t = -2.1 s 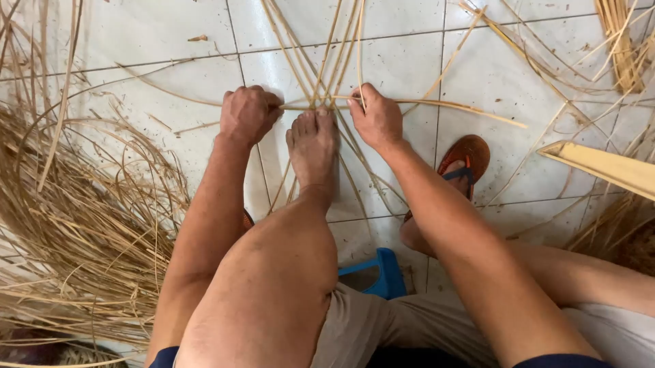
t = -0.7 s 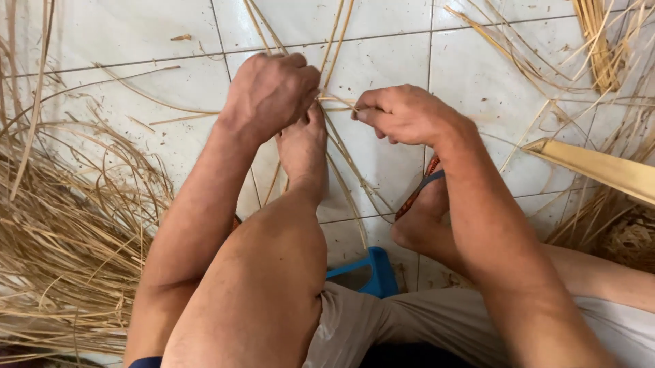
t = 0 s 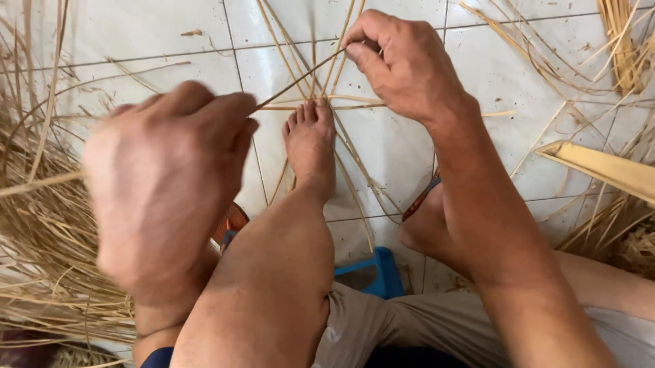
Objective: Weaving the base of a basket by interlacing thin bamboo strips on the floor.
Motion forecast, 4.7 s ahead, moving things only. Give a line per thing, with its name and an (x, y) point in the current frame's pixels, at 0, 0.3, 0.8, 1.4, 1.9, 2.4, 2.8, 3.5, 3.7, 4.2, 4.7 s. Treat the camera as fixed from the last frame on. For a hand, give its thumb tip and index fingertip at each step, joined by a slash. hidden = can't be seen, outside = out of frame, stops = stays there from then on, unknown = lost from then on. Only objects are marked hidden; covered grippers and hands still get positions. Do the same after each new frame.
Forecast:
thin bamboo strip: (297, 82) (306, 87) (336, 75) (333, 85) (331, 92) (339, 90) (336, 70) (324, 89) (314, 87) stops
left hand: (253, 118)/(251, 107) (269, 99)/(271, 80) (289, 58)/(275, 56) (318, 69)/(309, 77) (301, 63)/(298, 64) (308, 97)/(307, 87) (311, 126)/(317, 119) (316, 107)/(317, 124) (296, 99)/(303, 86) (304, 96)/(311, 90) (308, 98)/(312, 90)
right hand: (353, 48)/(351, 53) (342, 79)/(340, 86) (352, 81)/(354, 84) (357, 97)/(357, 102) (350, 102)/(351, 108) (354, 103)/(355, 106) (343, 74)/(342, 78) (334, 92)/(338, 100) (341, 87)/(323, 81) (343, 88)/(329, 94) (353, 93)/(334, 94)

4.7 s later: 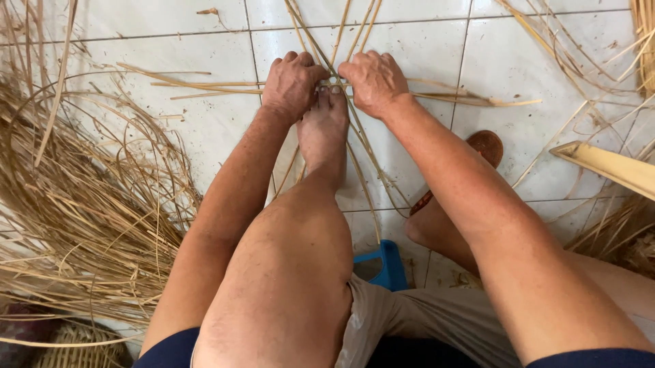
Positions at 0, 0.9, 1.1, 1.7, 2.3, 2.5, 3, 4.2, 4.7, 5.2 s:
left hand: (323, 83)/(327, 75) (307, 81)/(318, 73) (305, 88)/(318, 71) (343, 52)/(341, 28) (339, 57)/(340, 52) (332, 60)/(324, 57) (328, 69)/(324, 63) (315, 74)/(313, 73) (316, 74)/(310, 76) (307, 73)/(309, 74)
right hand: (369, 80)/(350, 80) (339, 112)/(326, 75) (340, 109)/(327, 74) (341, 107)/(333, 82) (339, 107)/(330, 83) (334, 100)/(331, 88) (329, 108)/(328, 84) (342, 99)/(327, 84) (352, 96)/(330, 79) (354, 99)/(327, 79)

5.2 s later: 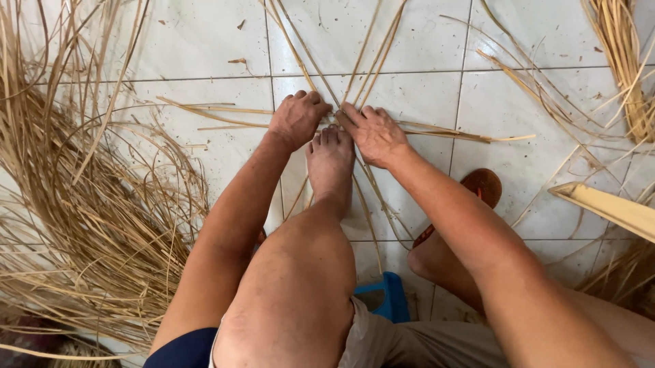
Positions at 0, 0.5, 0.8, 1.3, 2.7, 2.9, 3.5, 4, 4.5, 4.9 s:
woven bamboo basket base: (334, 119) (335, 121) (335, 118) (338, 118) (336, 120) (337, 121) (336, 121) (336, 125) (339, 124) (348, 121)
left hand: (321, 115)/(323, 115) (321, 133)/(313, 122) (320, 123)/(318, 116) (336, 107)/(325, 103) (301, 142)/(303, 150) (309, 94)/(304, 102) (324, 124)/(325, 123) (326, 125)/(324, 125) (330, 128)/(335, 120) (337, 133)/(338, 116)
right hand: (362, 138)/(339, 120) (365, 140)/(337, 114) (368, 140)/(340, 117) (366, 141)/(342, 121) (349, 140)/(341, 115) (353, 137)/(342, 116) (357, 128)/(346, 128) (361, 131)/(344, 124) (365, 144)/(340, 119) (379, 129)/(365, 105)

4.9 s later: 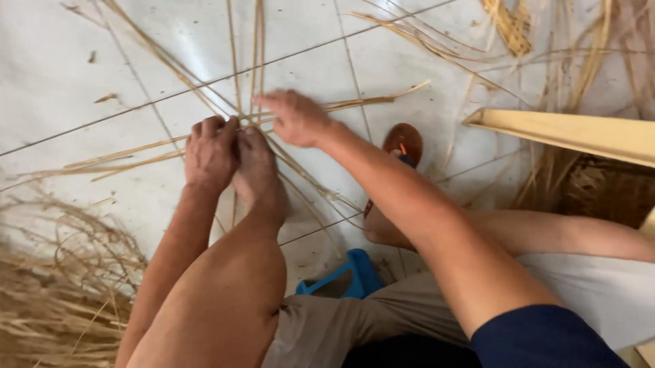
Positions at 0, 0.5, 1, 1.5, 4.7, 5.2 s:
bunch of loose bamboo strips: (430, 39) (466, 48) (490, 36) outside hidden (231, 73)
left hand: (239, 138)/(235, 121) (236, 141)/(234, 121) (221, 147)/(227, 123) (225, 153)/(227, 129) (214, 155)/(211, 140) (217, 164)/(217, 159)
right hand: (278, 121)/(254, 101) (484, 48)/(481, 29) (492, 37)/(491, 33) (561, 4)/outside unknown

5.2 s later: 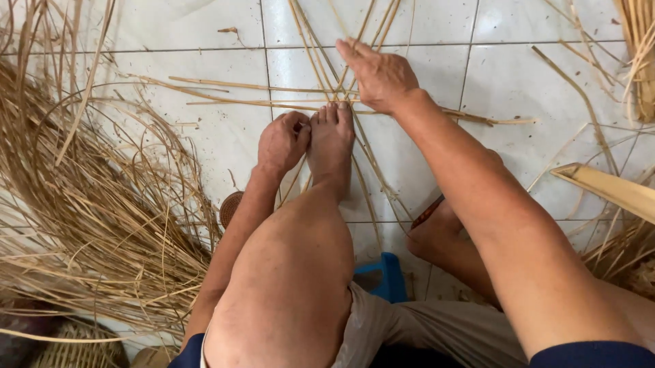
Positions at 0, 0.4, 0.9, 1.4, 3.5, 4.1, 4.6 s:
bunch of loose bamboo strips: (353, 46) (550, 7) (648, 23) outside (606, 83) (573, 57) (573, 57)
thin bamboo strip: hidden hidden hidden hidden hidden outside (329, 18)
left hand: (306, 128)/(306, 123) (308, 118)/(309, 107) (307, 107)/(307, 96) (401, 103)/(414, 72) (451, 35)/outside (305, 115)/(305, 101) (308, 127)/(310, 115)
right hand: (364, 71)/(340, 40) outside outside outside (643, 107)/outside (414, 35)/outside (357, 81)/(349, 72)

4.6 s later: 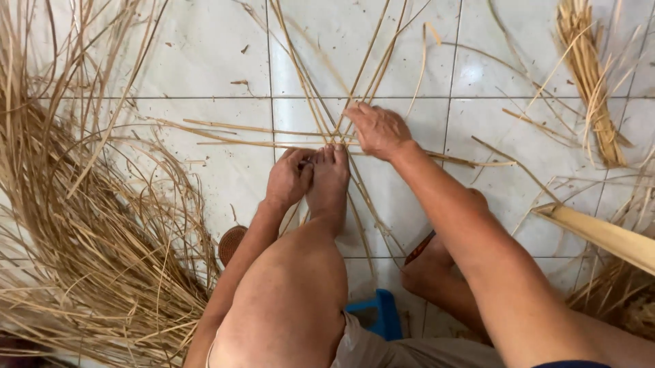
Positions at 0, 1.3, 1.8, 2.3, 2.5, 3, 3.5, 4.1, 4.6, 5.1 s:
woven bamboo basket base: (336, 139) (369, 96) (380, 21) (358, 37) (339, 104) (341, 141) stops
thin bamboo strip: (333, 72) (356, 45) (367, 55) (377, 65) (381, 68) (386, 105) (355, 145) (349, 131) (324, 114) (327, 109)
curved pale bamboo strip: (424, 51) (435, 41) (432, 54) (430, 65) (429, 70) (445, 89) (443, 108) (466, 116) (527, 108) (477, 68)
left hand: (311, 162)/(313, 152) (339, 139)/(326, 120) (323, 22)/(317, 23) (286, 37)/(293, 39) (288, 90)/(290, 93) (290, 141)/(294, 139) (356, 148)/(348, 141) (323, 133)/(315, 134) (297, 113)/(297, 112) (320, 105)/(323, 106)
right hand: (356, 123)/(349, 115) (375, 98)/(379, 83) unknown

